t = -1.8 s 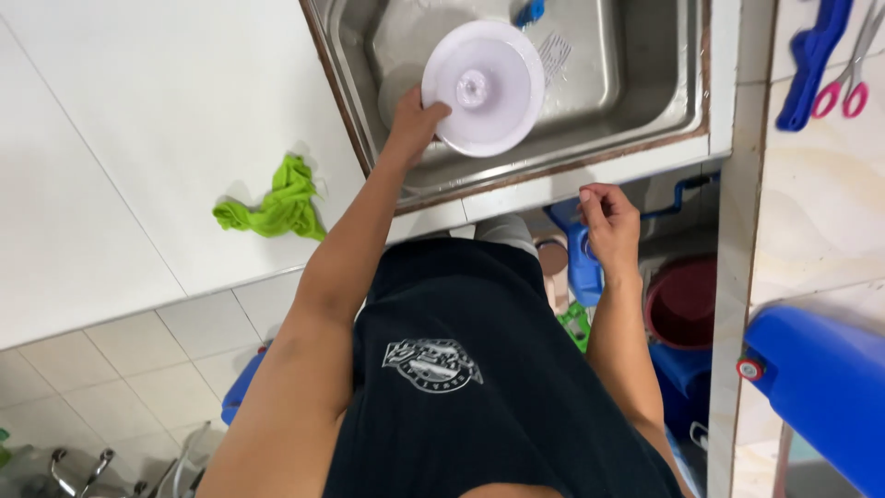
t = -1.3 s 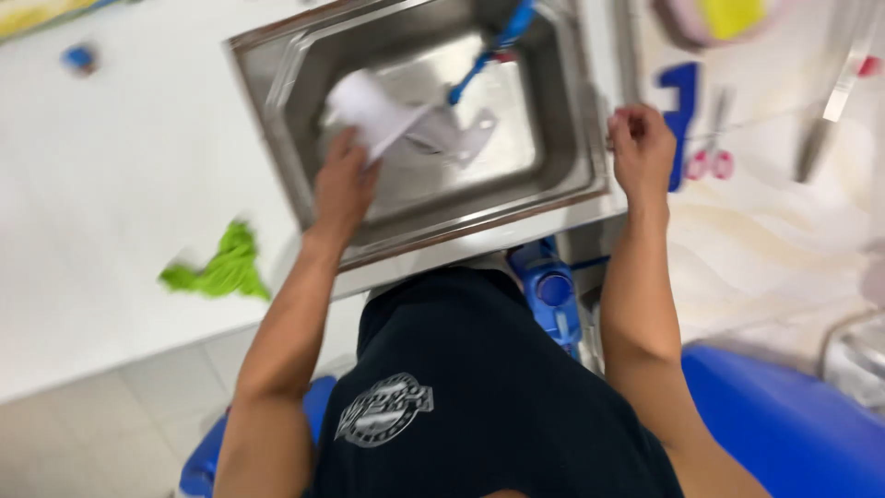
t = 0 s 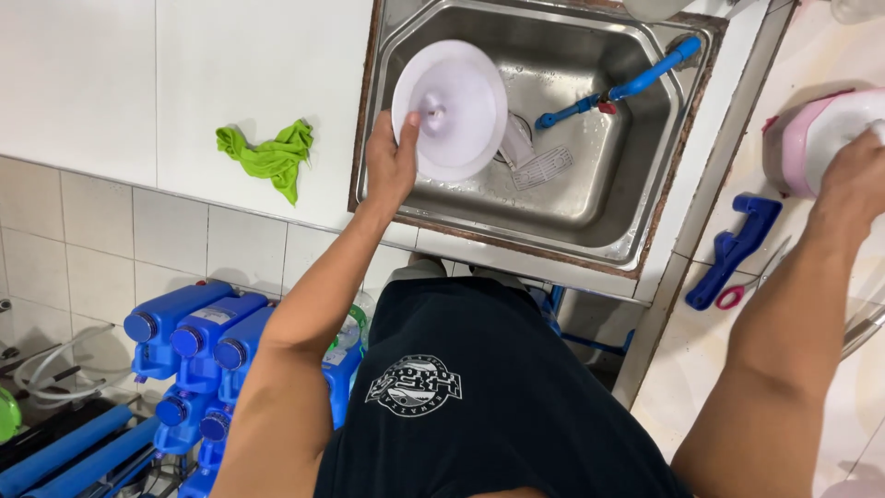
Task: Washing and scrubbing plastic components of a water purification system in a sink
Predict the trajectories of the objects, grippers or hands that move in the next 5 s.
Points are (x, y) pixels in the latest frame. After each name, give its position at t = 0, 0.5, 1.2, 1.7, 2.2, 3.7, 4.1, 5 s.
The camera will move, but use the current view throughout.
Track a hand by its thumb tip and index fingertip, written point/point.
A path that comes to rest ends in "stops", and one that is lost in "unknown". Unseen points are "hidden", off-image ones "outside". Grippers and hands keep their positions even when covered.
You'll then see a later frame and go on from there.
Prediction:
white funnel-shaped plastic dispenser collar: (449, 111) (467, 128) (448, 126) (442, 99) (425, 98) (416, 126) (377, 115) (426, 103)
yellow and green sponge: hidden (505, 74) (448, 72) (426, 150) (432, 74) (418, 126) (415, 128) (466, 37)
left hand: (412, 117)/(413, 126) (447, 119)/(441, 130) (398, 74)/(423, 98) (378, 72)/(382, 91) (360, 68)/(362, 89) (381, 92)/(375, 110) (359, 87)/(347, 117) (390, 89)/(375, 88)
right hand: (862, 130)/(859, 145) (494, 97)/(510, 75) (449, 75)/(450, 52) (428, 169)/(428, 161) (438, 80)/(435, 59) (442, 148)/(437, 136) (420, 148)/(436, 144) (464, 77)/(455, 15)

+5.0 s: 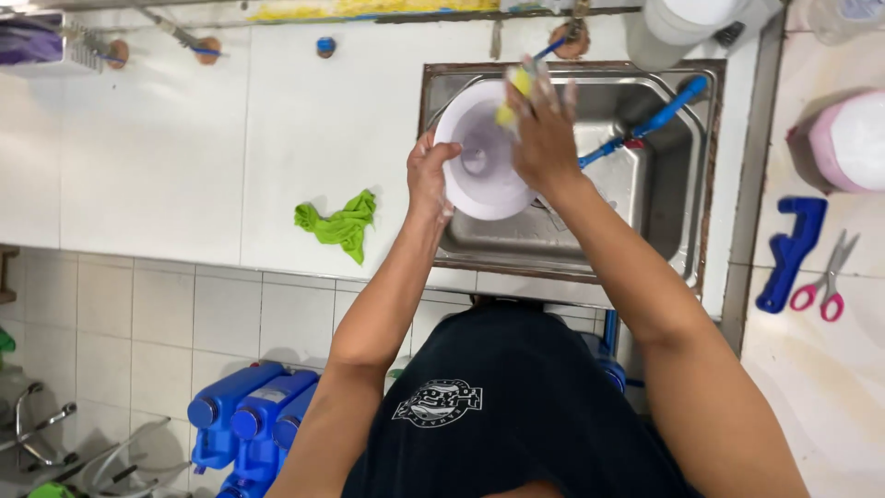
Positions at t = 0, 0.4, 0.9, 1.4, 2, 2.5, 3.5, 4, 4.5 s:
white funnel-shaped plastic dispenser collar: (485, 151) (461, 132) (482, 161) (467, 172) (510, 189) (463, 160) (440, 123) (448, 150) (448, 144)
yellow and green sponge: (516, 94) (482, 174) (477, 112) (604, 108) (490, 117) (494, 106) (419, 126) (426, 160) (434, 152)
left hand: (454, 144)/(442, 145) (421, 141)/(414, 134) (446, 156)/(442, 139) (426, 169)/(417, 163) (453, 151)/(475, 159) (419, 140)/(411, 157) (387, 106)/(393, 113) (410, 117)/(400, 140) (423, 134)/(406, 167)
right hand: (512, 127)/(502, 82) (477, 201)/(475, 169) (472, 121)/(472, 75) (577, 130)/(574, 114) (488, 133)/(485, 96) (499, 119)/(499, 94) (429, 129)/(425, 118) (429, 153)/(425, 148) (433, 136)/(428, 127)

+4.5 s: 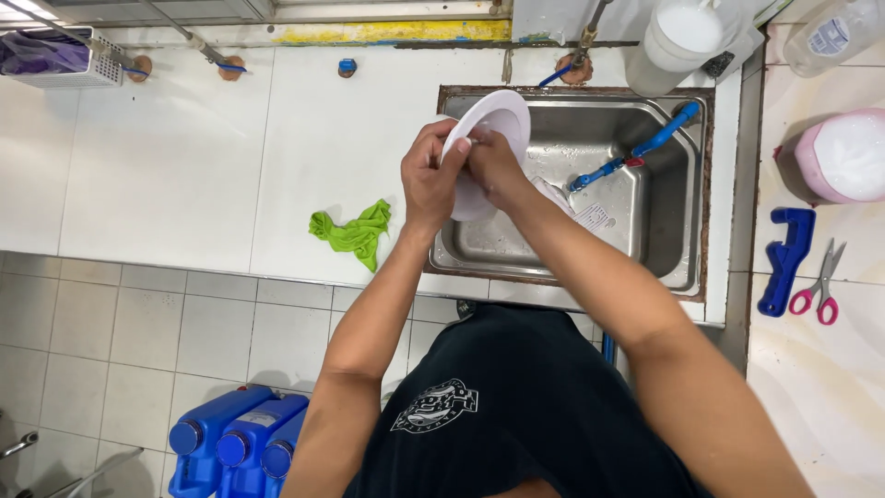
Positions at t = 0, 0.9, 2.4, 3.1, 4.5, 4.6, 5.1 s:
white funnel-shaped plastic dispenser collar: (487, 145) (447, 145) (482, 130) (450, 148) (564, 184) (575, 181) (525, 224)
yellow and green sponge: (462, 160) (476, 148) (448, 155) (518, 63) (571, 235) (575, 239) (610, 255)
left hand: (465, 136)/(445, 167) (441, 159)/(432, 152) (420, 118)/(427, 129) (415, 151)/(412, 132) (509, 184)/(499, 185) (520, 189)/(504, 191) (499, 225)/(487, 212)
right hand: (459, 146)/(454, 139) (493, 154)/(479, 144) (439, 192)/(439, 169) (525, 90)/(511, 53) (579, 190)/(563, 193) (585, 189)/(566, 198) (620, 238)/(620, 249)

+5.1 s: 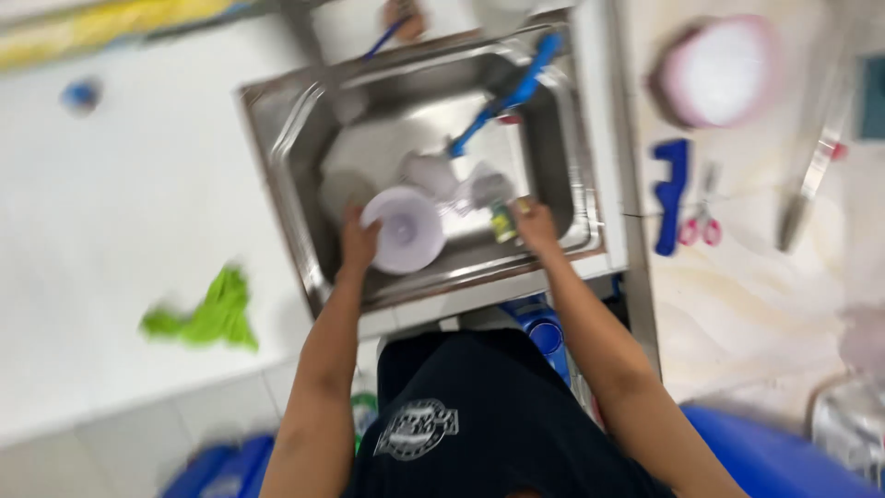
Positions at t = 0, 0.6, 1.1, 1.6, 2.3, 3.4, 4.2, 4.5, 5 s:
yellow and green sponge: (503, 221) (487, 243) (460, 142) (362, 175) (421, 186) (380, 236) (375, 214) (420, 233) (416, 210)
translucent plastic baffle disc with stem: (346, 196) (332, 187) (377, 160) (368, 161) (403, 199) (350, 225) (370, 226) (381, 235) (334, 230)
left hand: (379, 219)/(361, 207) (328, 190)/(324, 201) (348, 164)/(335, 148) (319, 176)/(340, 163) (386, 168)/(389, 176) (305, 194)/(342, 191) (350, 200)/(381, 212) (342, 183)/(364, 217) (342, 212)/(356, 207)
right hand: (508, 202)/(511, 209) (492, 235)/(498, 220) (473, 178)/(473, 130) (369, 186)/(357, 163) (421, 152)/(407, 141) (393, 231)/(381, 214) (375, 223)/(381, 206) (386, 222)/(388, 224) (430, 190)/(411, 197)

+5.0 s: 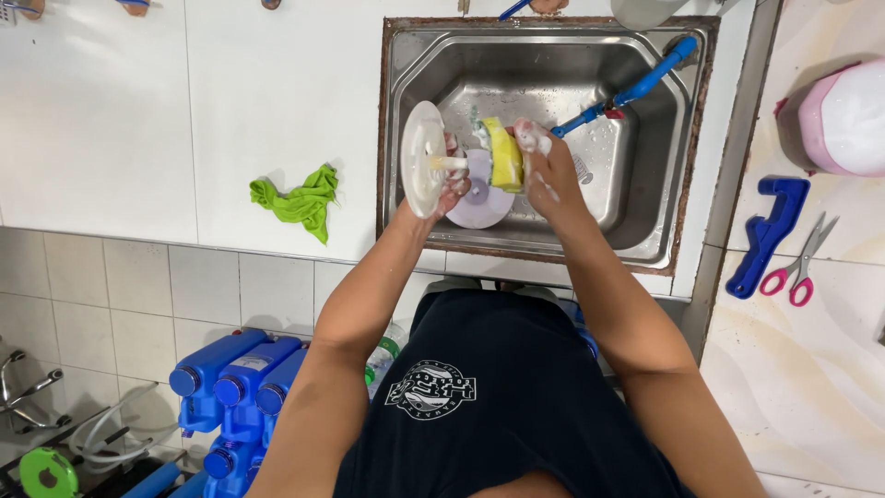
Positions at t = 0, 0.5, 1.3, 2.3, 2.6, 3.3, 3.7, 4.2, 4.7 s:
yellow and green sponge: (502, 154) (508, 163) (549, 144) (834, 167) stops
translucent plastic baffle disc with stem: (423, 159) (422, 169) (462, 143) (454, 175) (477, 166) (477, 172) (494, 130) (586, 48) (578, 28)
small brush with orange and green handle: hidden hidden hidden hidden hidden outside outside outside (584, 145)
left hand: (435, 146)/(449, 147) (468, 144)/(470, 173) (415, 127)/(420, 164) (458, 168)/(443, 156) (477, 158)/(455, 152) (476, 164)/(461, 162) (485, 139)/(497, 141) (571, 52)/(601, 66) (545, 52)/(575, 62)
right hand: (521, 136)/(502, 143) (537, 135)/(503, 141) (557, 119)/(557, 110) outside outside outside outside outside (579, 168)/(579, 150)

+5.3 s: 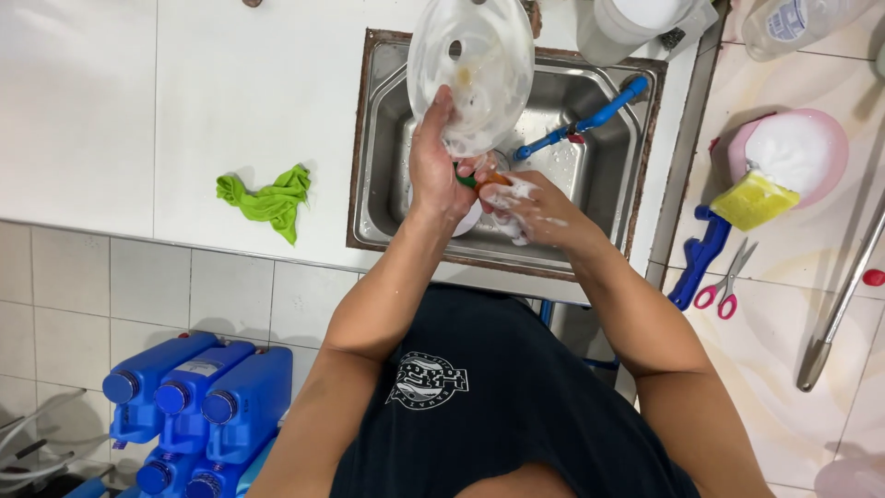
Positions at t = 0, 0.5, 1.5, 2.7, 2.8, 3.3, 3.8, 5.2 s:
translucent plastic baffle disc with stem: (470, 72) (487, 81) (495, 137) (436, 113) (435, 117) (404, 119) (414, 124) (431, 128)
small brush with orange and green handle: (483, 178) (487, 183) (796, 167) (470, 154) (470, 150) (470, 149) (433, 144) (460, 141)
left hand: (446, 91)/(478, 108) (466, 94)/(474, 98) (483, 141)/(478, 131) (432, 135)/(420, 144) (429, 138)/(419, 143) (392, 130)/(387, 135) (406, 138)/(399, 154) (409, 125)/(399, 149)
right hand: (480, 191)/(490, 206) (508, 187)/(498, 181) (795, 167)/(817, 176) (472, 150)/(470, 147) (477, 141)/(469, 149) (472, 160)/(484, 144) (446, 164)/(453, 139) (475, 158)/(478, 136)

